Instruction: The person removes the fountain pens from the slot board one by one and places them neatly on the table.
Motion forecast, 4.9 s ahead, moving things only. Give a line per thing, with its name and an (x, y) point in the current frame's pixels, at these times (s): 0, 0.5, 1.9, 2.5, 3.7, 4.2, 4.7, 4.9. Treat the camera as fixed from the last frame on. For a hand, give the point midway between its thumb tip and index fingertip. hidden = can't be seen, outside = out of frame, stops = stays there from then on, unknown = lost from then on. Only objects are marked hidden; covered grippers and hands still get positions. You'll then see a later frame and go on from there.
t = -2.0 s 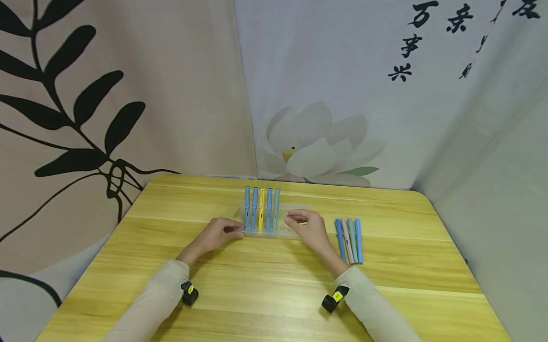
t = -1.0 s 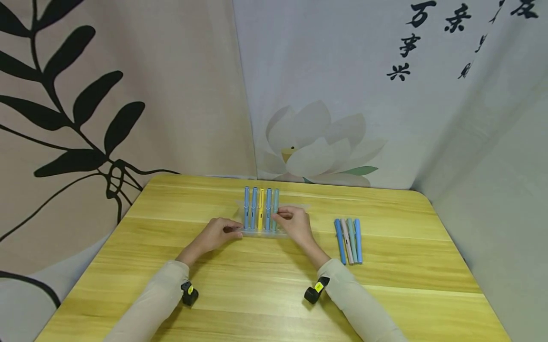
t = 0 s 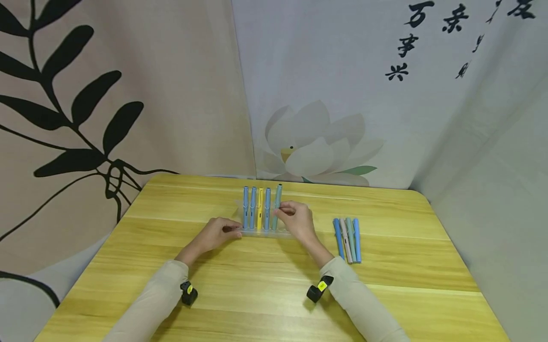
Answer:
pale green fountain pen: (277, 207) (289, 204) (345, 210) (361, 221) (369, 241) (367, 241) stops
right hand: (270, 208) (282, 203) (337, 209) (354, 221) (360, 237) (360, 238) (359, 232) (355, 225)

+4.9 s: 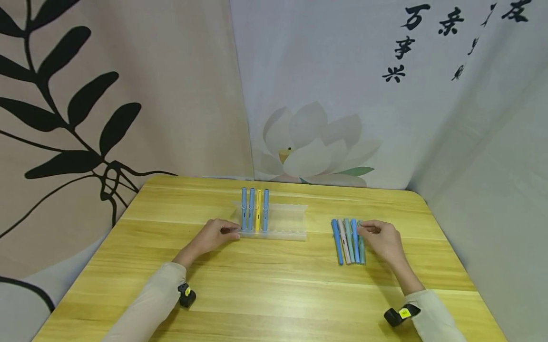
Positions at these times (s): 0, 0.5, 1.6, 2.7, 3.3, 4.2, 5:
blue fountain pen: (265, 211) (265, 211) (265, 211) (266, 211) (267, 210) (278, 205) (311, 205)
right hand: (353, 226) (331, 216) (279, 217) (259, 215) (260, 214) (272, 208) (303, 207)

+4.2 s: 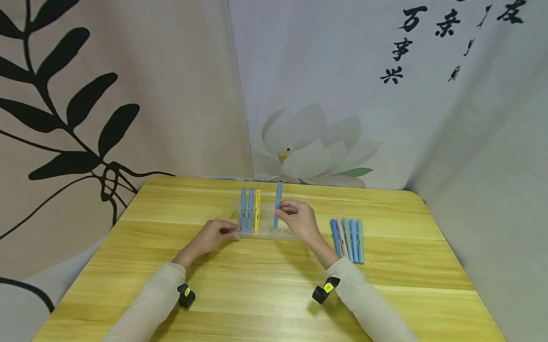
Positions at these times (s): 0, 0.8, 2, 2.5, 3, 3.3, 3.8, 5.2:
blue fountain pen: (277, 205) (310, 205) (353, 210) (364, 220) (371, 231) (373, 238) (372, 242) (370, 245)
right hand: (271, 209) (302, 207) (346, 215) (357, 221) (364, 232) (366, 239) (365, 241) (357, 228)

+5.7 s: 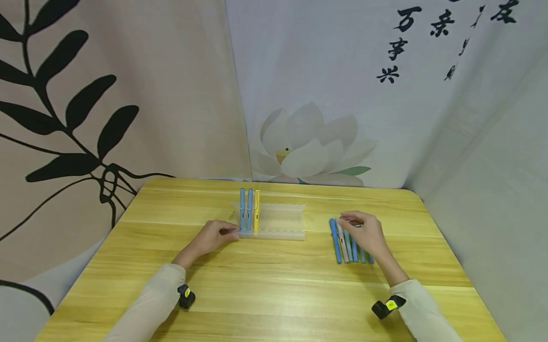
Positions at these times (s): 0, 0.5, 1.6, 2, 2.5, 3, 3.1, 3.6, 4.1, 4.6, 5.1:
yellow fountain pen: (257, 211) (257, 211) (257, 211) (257, 211) (256, 211) (256, 211) (257, 210) (259, 207) (272, 205) (291, 204) (313, 205)
right hand: (334, 218) (306, 216) (264, 215) (255, 216) (250, 217) (250, 218) (250, 217) (254, 211) (266, 209) (284, 209) (307, 209)

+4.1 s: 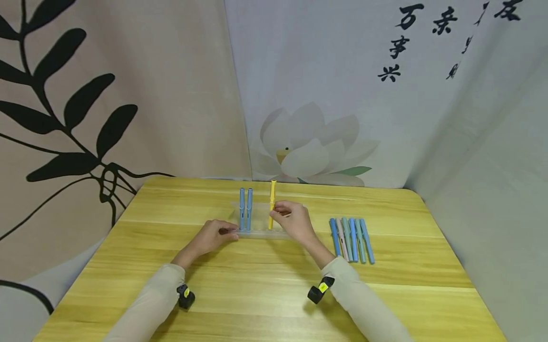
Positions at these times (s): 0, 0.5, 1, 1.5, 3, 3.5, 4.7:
yellow fountain pen: (272, 205) (291, 204) (314, 204) (334, 209) (378, 233) (376, 238) (373, 240)
right hand: (266, 209) (284, 209) (307, 208) (327, 213) (371, 234) stops

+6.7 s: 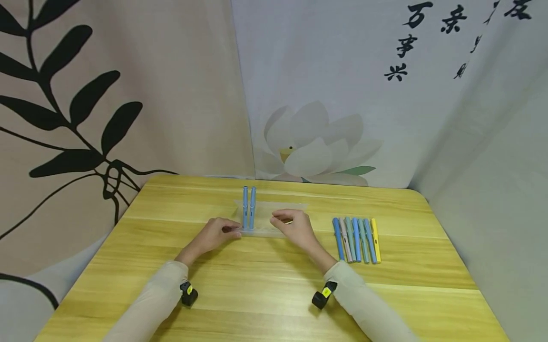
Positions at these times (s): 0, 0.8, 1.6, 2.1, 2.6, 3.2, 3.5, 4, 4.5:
blue fountain pen: (253, 208) (253, 208) (254, 207) (259, 203) (278, 202) (306, 206) (319, 206) (344, 209) (364, 214)
right hand: (266, 216) (249, 214) (247, 214) (253, 208) (271, 207) (299, 210) (312, 211) (336, 213) (357, 217)

